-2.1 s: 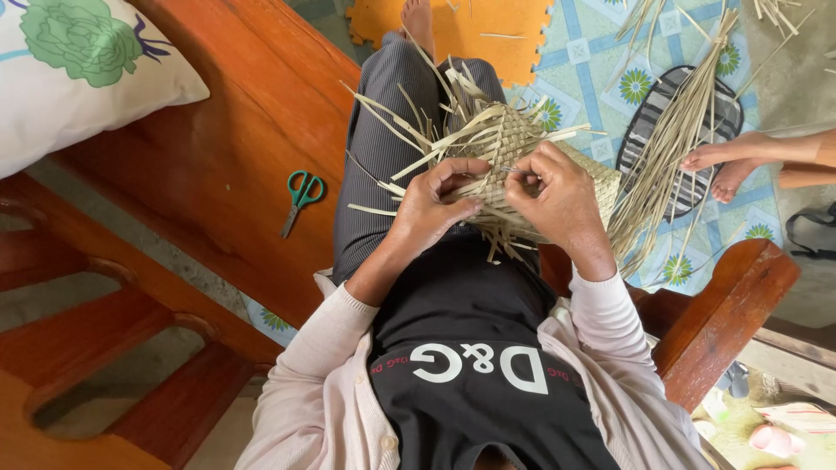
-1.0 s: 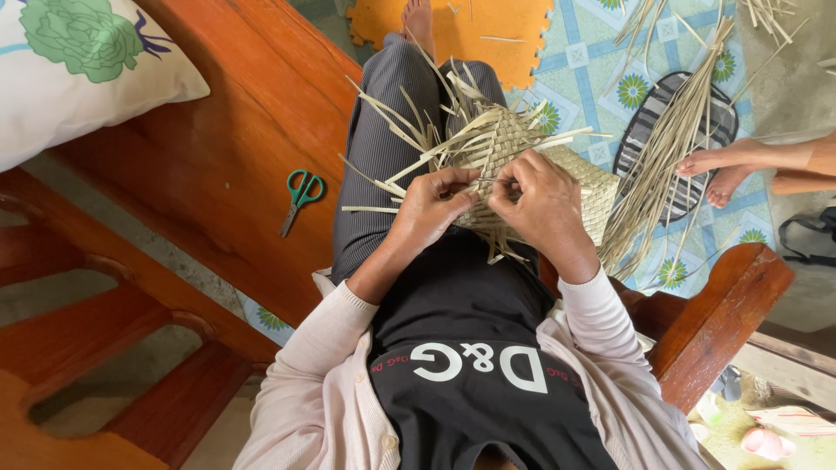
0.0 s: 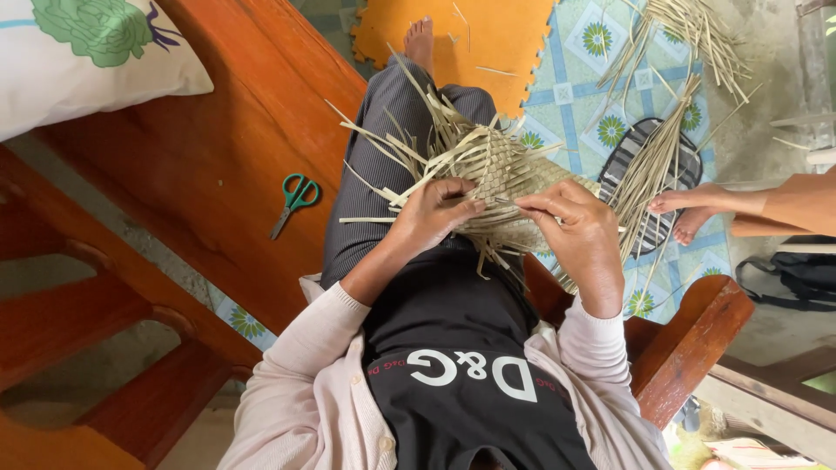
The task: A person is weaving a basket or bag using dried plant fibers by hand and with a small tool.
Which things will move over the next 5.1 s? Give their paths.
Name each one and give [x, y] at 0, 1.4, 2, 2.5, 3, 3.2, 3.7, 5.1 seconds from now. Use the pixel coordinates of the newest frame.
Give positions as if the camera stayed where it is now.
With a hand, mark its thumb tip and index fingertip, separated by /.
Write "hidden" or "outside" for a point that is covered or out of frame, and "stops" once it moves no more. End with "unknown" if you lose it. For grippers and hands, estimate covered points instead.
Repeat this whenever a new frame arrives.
small metal weaving tool: hidden hidden [525, 204] [521, 198] [540, 217] [540, 213] hidden [529, 200]
left hand: [483, 212]/[479, 200] [488, 210]/[483, 198] [480, 197]/[480, 212] [476, 198]/[481, 210] [480, 192]/[486, 203] [479, 196]/[483, 206] [482, 218]/[487, 205] [493, 204]/[501, 199]
right hand: [519, 206]/[514, 201] [518, 199]/[526, 195] [500, 203]/[505, 201] stops

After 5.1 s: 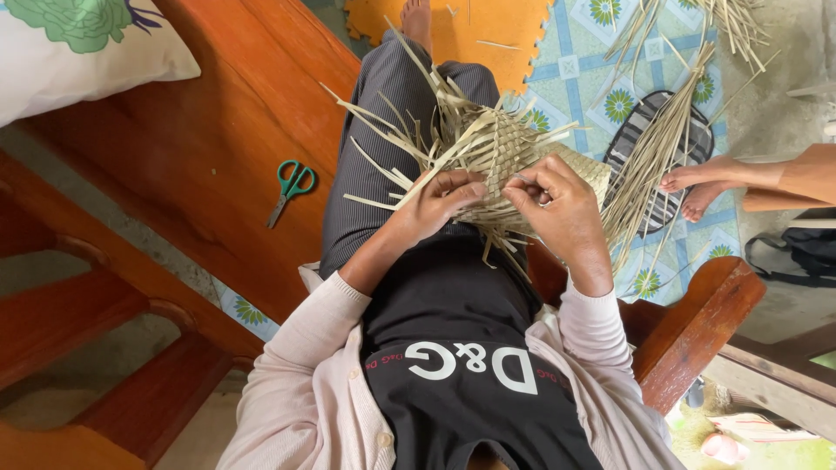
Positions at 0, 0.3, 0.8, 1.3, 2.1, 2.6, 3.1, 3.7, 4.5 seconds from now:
partly woven straw basket: [515, 170] [513, 169] [515, 167] [516, 172] [518, 169] [581, 143] outside [823, 392] [670, 210]
left hand: [492, 189]/[500, 183] [482, 188]/[492, 186] [485, 204]/[488, 175] [479, 199]/[483, 186] [478, 188]/[488, 185] [548, 134]/[554, 126] [777, 211]/[753, 208] [746, 355]/[734, 336] [665, 199]/[657, 197]
right hand: [503, 191]/[512, 186] [506, 189]/[511, 189] [510, 184]/[515, 184] [538, 164]/[542, 157] [555, 151]/[545, 150] [713, 105]/[698, 81] outside [811, 395]/[818, 386] [755, 287]/[766, 283]

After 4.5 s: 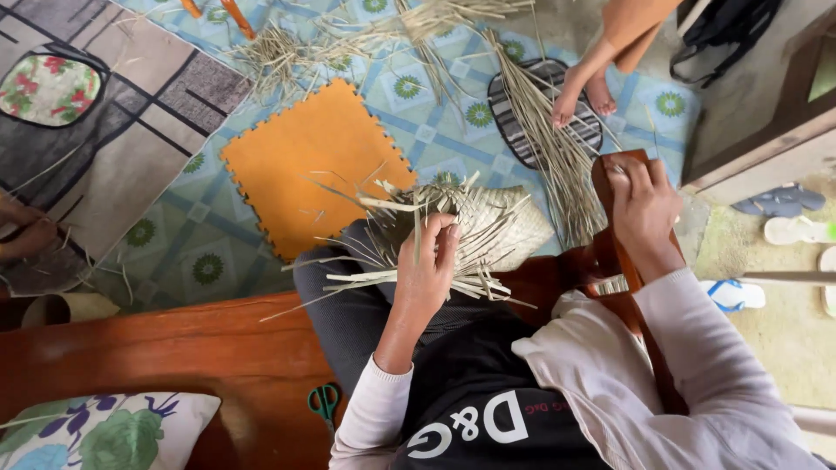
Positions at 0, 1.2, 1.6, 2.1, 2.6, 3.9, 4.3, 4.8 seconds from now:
partly woven straw basket: [468, 227] [484, 232] [475, 258] [498, 265] [492, 270] [490, 271] [479, 281] [481, 278]
small metal weaving tool: hidden [538, 217] [498, 240] hidden hidden [523, 271] [513, 266] [503, 261]
left hand: [455, 228]/[456, 227] [495, 241]/[503, 238] [471, 277]/[462, 267] [486, 297]/[475, 272] [480, 296]/[486, 279] [481, 292]/[493, 293] [462, 280]/[475, 283] [463, 295]/[460, 269]
right hand: [612, 170]/[615, 160] [513, 235]/[515, 231] [498, 254]/[499, 247] [530, 268]/[517, 273] [526, 270]/[510, 281] [508, 282]/[510, 281] [491, 286]/[493, 280] [491, 274]/[498, 277]

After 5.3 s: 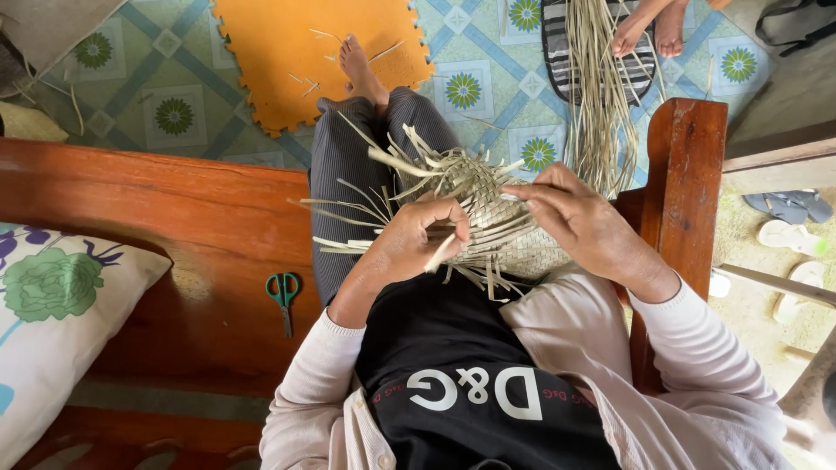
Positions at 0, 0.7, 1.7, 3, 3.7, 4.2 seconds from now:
left hand: [468, 241]/[472, 237] [455, 228]/[471, 181] [465, 226]/[479, 186] [453, 245]/[451, 244] [449, 246]/[448, 241] [453, 246]/[441, 240]
right hand: [531, 200]/[514, 197] [514, 212]/[511, 215] [494, 222]/[494, 220] [488, 234]/[489, 229] stops

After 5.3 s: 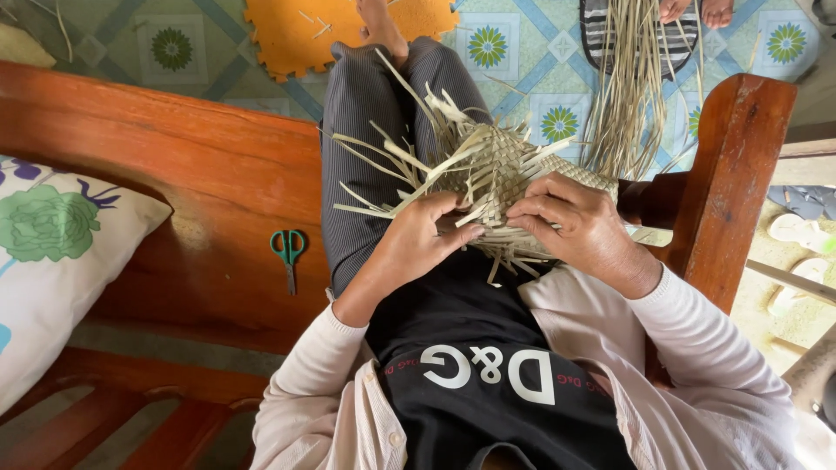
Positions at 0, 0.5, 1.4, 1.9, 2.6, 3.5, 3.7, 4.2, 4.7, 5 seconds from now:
small metal weaving tool: hidden hidden hidden hidden hidden [545, 193] [548, 193] [556, 190] [559, 200] [553, 257]
left hand: [478, 227]/[469, 216] [475, 236]/[468, 234] [472, 228]/[453, 238] [471, 230]/[451, 244] [482, 231]/[463, 230] [489, 242]/[482, 209] [488, 244]/[483, 210] [474, 242]/[471, 218] [465, 219]/[453, 213] [482, 221]/[461, 230]
right hand: [509, 214]/[514, 212] [512, 218]/[509, 217] [514, 220]/[507, 216] [527, 230]/[493, 215] [541, 221]/[525, 205] [531, 198]/[538, 195] [533, 196]/[540, 195] [538, 195]/[545, 193] [533, 213]/[538, 214] [513, 254]/[517, 249]

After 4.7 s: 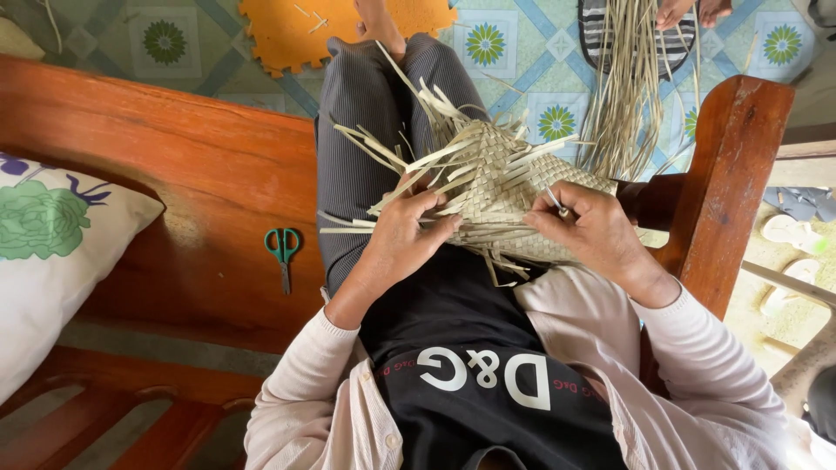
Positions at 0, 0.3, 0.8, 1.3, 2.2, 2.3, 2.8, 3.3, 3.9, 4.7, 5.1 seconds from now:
small metal weaving tool: [556, 202] [550, 260] [471, 304] [517, 221] [504, 226] [503, 226] [496, 228] [499, 227] [499, 229] hidden hidden
left hand: [462, 221]/[450, 215] [479, 224]/[458, 233] [494, 235]/[459, 239] [475, 237]/[459, 224] [492, 230]/[494, 212] [463, 241]/[470, 226] [484, 251]/[494, 255] [480, 245]/[479, 236] [479, 237]/[477, 233] [483, 227]/[475, 217] [486, 200]/[461, 184]
right hand: [531, 215]/[535, 217] [510, 256]/[514, 251] [471, 270]/[474, 267] [543, 223]/[531, 220] [518, 223]/[513, 225] [518, 223]/[514, 224] [518, 223]/[516, 221] [513, 222]/[517, 222] [514, 227]/[514, 227] [514, 217]/[516, 217] [519, 213]/[519, 219]

